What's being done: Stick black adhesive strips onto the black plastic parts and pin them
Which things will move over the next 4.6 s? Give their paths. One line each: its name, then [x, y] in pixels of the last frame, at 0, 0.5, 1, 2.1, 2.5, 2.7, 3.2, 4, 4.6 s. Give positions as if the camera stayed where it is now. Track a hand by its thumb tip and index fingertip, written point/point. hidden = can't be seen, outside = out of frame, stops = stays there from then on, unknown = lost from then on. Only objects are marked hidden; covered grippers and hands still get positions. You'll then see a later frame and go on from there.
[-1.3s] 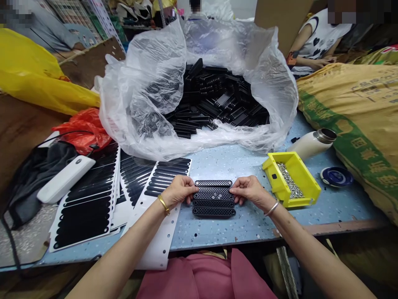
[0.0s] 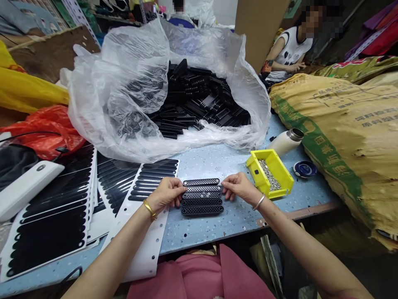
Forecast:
left hand: [191, 188]/[184, 192] [202, 198]/[201, 202] [192, 199]/[194, 197] [190, 194]/[181, 204] [193, 194]/[182, 203] [190, 194]/[182, 203] [187, 192]/[183, 199] [191, 195]/[184, 197] [191, 196]/[184, 197]
right hand: [219, 184]/[223, 188] [209, 196]/[204, 195] [217, 197]/[217, 197] [216, 196]/[223, 197] stops

